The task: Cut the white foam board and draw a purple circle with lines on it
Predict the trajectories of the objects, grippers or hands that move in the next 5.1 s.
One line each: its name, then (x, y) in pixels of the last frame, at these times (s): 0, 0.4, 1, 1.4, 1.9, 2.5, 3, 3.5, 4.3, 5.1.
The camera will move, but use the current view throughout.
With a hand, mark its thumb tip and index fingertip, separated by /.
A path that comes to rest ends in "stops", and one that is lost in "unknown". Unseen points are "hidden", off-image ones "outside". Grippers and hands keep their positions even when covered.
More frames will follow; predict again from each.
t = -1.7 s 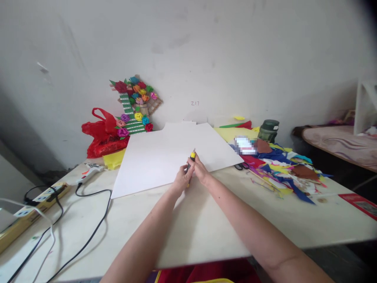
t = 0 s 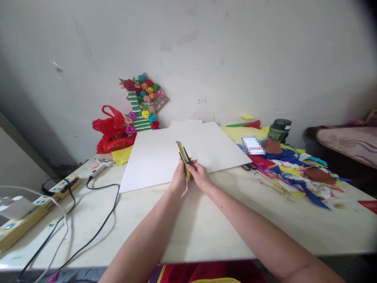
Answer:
yellow and black utility knife: (184, 159) (186, 158) (187, 161) (186, 162) (185, 161) (197, 162) (213, 157) (216, 159) (203, 155) (201, 159)
left hand: (183, 160)/(191, 160) (184, 159)/(192, 158) (184, 159)/(191, 157) (183, 159)/(191, 157) (180, 157)/(186, 156) (190, 157)/(196, 157) (188, 158)/(190, 160) (188, 164)/(187, 161) (195, 175)/(193, 165) (195, 175)/(185, 163)
right hand: (188, 164)/(187, 168) (189, 164)/(190, 169) (190, 162)/(190, 169) (191, 162)/(191, 171) (188, 167)/(188, 164) (187, 163)/(194, 149) (204, 152)/(207, 150) (206, 153)/(208, 150) (193, 153)/(194, 148) (192, 157)/(193, 152)

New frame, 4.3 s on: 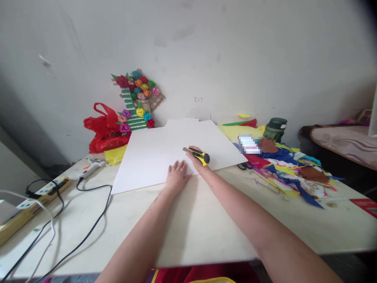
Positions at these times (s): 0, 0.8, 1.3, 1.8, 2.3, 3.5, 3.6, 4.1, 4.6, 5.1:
yellow and black utility knife: (198, 155) (197, 159) (196, 159) (195, 159) (194, 160) (191, 161) stops
left hand: (190, 175)/(188, 165) (190, 175)/(180, 163) stops
right hand: (188, 153)/(189, 148) (187, 156)/(189, 151) (186, 157)/(188, 151) (185, 157)/(187, 152) (184, 158)/(187, 152) stops

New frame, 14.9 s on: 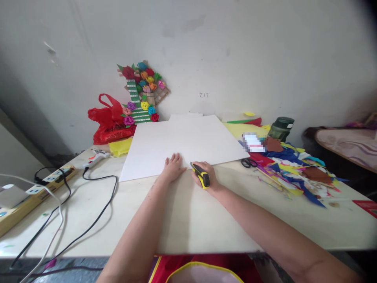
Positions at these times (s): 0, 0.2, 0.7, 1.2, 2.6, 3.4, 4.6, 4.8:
yellow and black utility knife: (201, 175) (201, 178) (210, 174) (213, 166) (192, 133) (189, 133) stops
right hand: (194, 172)/(191, 165) (195, 175)/(192, 167) (200, 167)/(199, 159) (202, 159)/(204, 153) (186, 132)/(187, 127) stops

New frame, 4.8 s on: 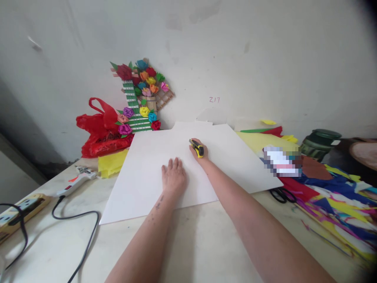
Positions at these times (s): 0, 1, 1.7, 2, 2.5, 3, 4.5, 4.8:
yellow and black utility knife: (197, 147) (195, 146) (195, 147) (196, 148) (196, 148) (196, 148) (200, 156) (200, 158)
right hand: (191, 146)/(191, 140) (190, 145)/(190, 140) (190, 146)/(191, 141) (190, 147)/(191, 141) (190, 147)/(191, 142) (191, 148)/(190, 142) (193, 155)/(193, 149) (194, 157)/(194, 151)

